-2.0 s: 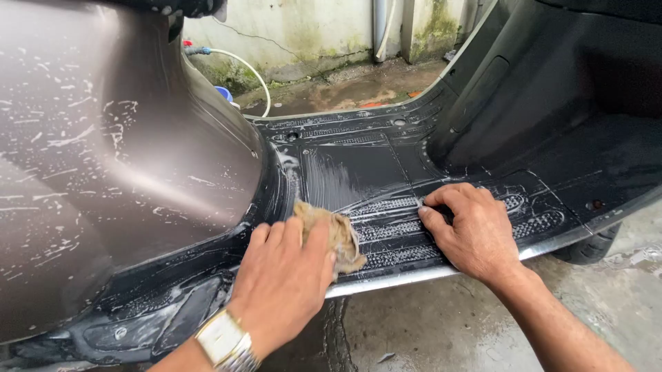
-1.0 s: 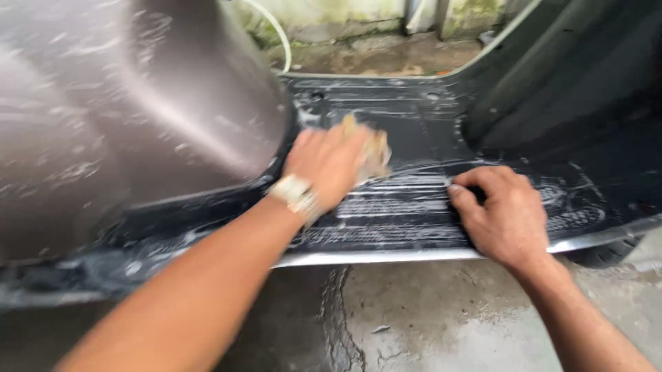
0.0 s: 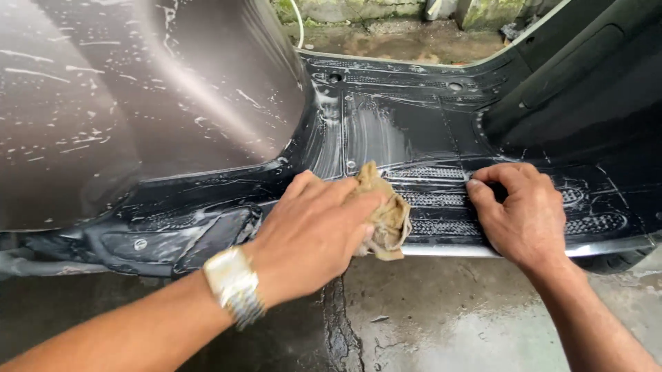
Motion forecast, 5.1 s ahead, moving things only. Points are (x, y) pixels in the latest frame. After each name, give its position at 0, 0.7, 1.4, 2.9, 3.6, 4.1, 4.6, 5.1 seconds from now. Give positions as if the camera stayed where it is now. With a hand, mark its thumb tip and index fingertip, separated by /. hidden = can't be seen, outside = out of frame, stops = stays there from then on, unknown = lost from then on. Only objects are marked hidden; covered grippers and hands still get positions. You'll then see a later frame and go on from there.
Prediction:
tan cleaning cloth: (381, 213) (418, 186) (391, 147) (505, 174) (505, 175) (560, 187) (459, 138) (409, 154)
left hand: (366, 229)/(384, 202) (400, 192)/(423, 187) (386, 158)/(371, 124) (392, 221)/(381, 181) (408, 261)/(389, 182) (399, 259)/(385, 181) (394, 218)/(380, 176) (400, 220)/(386, 179)
right hand: (476, 185)/(476, 181) (482, 184)/(479, 176) (399, 164)/(409, 143) (504, 194)/(498, 154) (499, 170)/(501, 157) (550, 189)/(537, 175) (464, 145)/(457, 128) (413, 160)/(402, 136)

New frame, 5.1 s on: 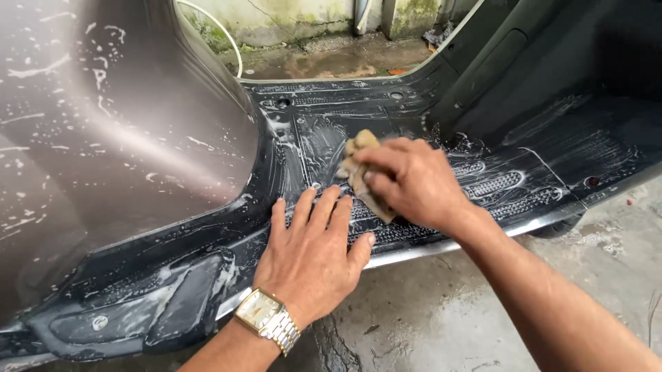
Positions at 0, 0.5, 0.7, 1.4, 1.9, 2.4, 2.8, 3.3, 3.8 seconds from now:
tan cleaning cloth: (364, 172) (397, 137) (377, 130) (336, 128) (388, 128) (385, 159) (417, 166) (409, 173) (429, 174)
right hand: (369, 176)/(354, 155) (393, 147)/(377, 136) (377, 137)/(369, 125) (335, 151)/(322, 145) (383, 146)/(380, 131) (397, 179)/(380, 151) (420, 177)/(435, 141) (397, 182)/(423, 153) (431, 183)/(428, 160)

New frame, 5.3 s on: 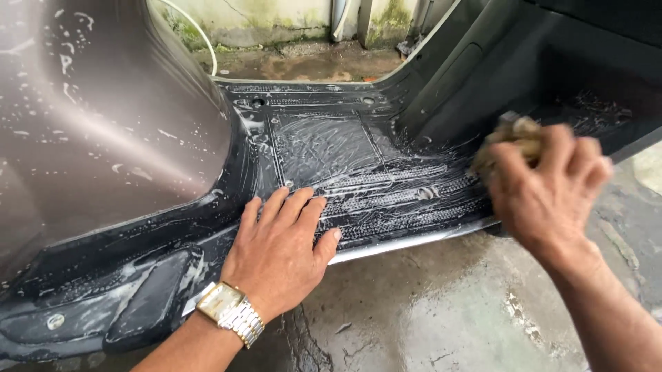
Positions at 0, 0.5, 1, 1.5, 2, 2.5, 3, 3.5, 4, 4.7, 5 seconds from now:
tan cleaning cloth: (511, 146) (555, 122) (478, 158) (422, 180) (313, 224) (249, 246) (417, 194) (386, 218) (424, 202) (545, 142) (427, 215)
left hand: (336, 235)/(321, 201) (333, 231)/(321, 201) (333, 232)/(320, 208) (317, 228)/(322, 210) (257, 208)/(268, 178) (201, 194)/(235, 181) (288, 232)/(285, 211) (319, 252)/(307, 214) stops
right hand: (490, 169)/(502, 151) (532, 151)/(540, 131) (458, 176)/(474, 150) (419, 188)/(428, 165) (312, 238)/(305, 208) (255, 266)/(239, 231) (415, 196)/(430, 175) (384, 238)/(378, 203) (418, 208)/(415, 186) (529, 151)/(535, 139) (426, 220)/(422, 192)

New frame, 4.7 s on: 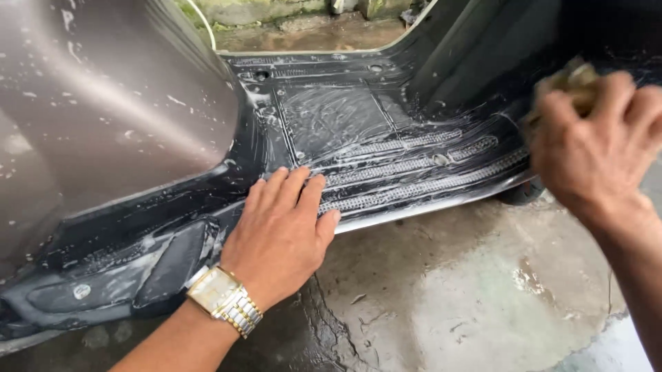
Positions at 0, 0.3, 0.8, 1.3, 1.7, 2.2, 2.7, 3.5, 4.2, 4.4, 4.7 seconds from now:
tan cleaning cloth: (565, 95) (440, 179) (348, 188) (322, 160) (262, 169) (234, 106) (137, 23) (258, 150) (344, 105) (356, 108) (379, 105)
left hand: (336, 218)/(321, 181) (334, 218)/(320, 180) (322, 205)/(311, 159) (266, 163)/(263, 115) (198, 161)/(200, 110) (135, 196)/(164, 136) (103, 218)/(141, 184) (217, 173)/(206, 120) (281, 220)/(264, 150) (287, 229)/(277, 169) (285, 222)/(275, 173)
right hand: (547, 106)/(554, 93) (439, 184)/(434, 156) (348, 193)/(330, 166) (308, 174)/(301, 147) (259, 174)/(275, 163) (240, 103)/(243, 98) (124, 16)/outside (260, 159)/(257, 130) (335, 112)/(346, 100) (359, 112)/(362, 93) (378, 112)/(392, 94)

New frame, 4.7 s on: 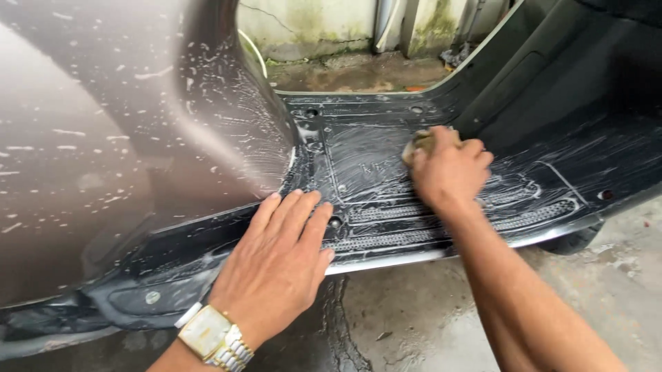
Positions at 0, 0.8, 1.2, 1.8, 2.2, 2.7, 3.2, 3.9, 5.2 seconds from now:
tan cleaning cloth: (422, 146) (417, 167) (429, 205) (451, 180) (466, 191) (463, 172) (444, 131) (372, 148) (409, 153)
left hand: (332, 253)/(327, 207) (346, 240)/(341, 198) (436, 215)/(423, 171) (448, 177)/(438, 148) (474, 208)/(466, 166) (466, 180)/(463, 163) (450, 136)/(452, 128) (368, 156)/(359, 144) (408, 166)/(405, 163)
right hand: (421, 152)/(436, 136) (419, 176)/(422, 147) (408, 235)/(412, 172) (492, 220)/(485, 186) (489, 218)/(478, 186) (485, 209)/(471, 200) (499, 203)/(484, 197) (490, 205)/(477, 203) (490, 204)/(485, 191)

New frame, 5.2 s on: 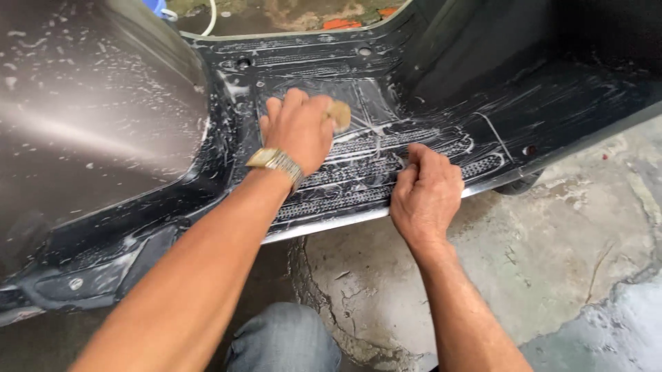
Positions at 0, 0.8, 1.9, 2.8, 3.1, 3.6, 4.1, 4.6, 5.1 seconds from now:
tan cleaning cloth: (335, 115) (291, 185) (426, 169) (413, 172) (366, 175) (391, 154) (359, 145) (379, 153) (400, 150)
left hand: (334, 129)/(332, 126) (288, 190)/(303, 178) (419, 172)/(424, 158) (390, 155)/(380, 117) (326, 223)/(332, 191) (288, 165)/(274, 139) (305, 157)/(294, 136) (320, 178)/(304, 151) (320, 171)/(307, 147)
right hand: (415, 167)/(410, 154) (414, 170)/(415, 148) (485, 156)/(504, 133) (387, 221)/(403, 150) (348, 205)/(362, 144) (376, 158)/(405, 133) (364, 149)/(368, 119) (376, 169)/(387, 136) (395, 158)/(408, 135)

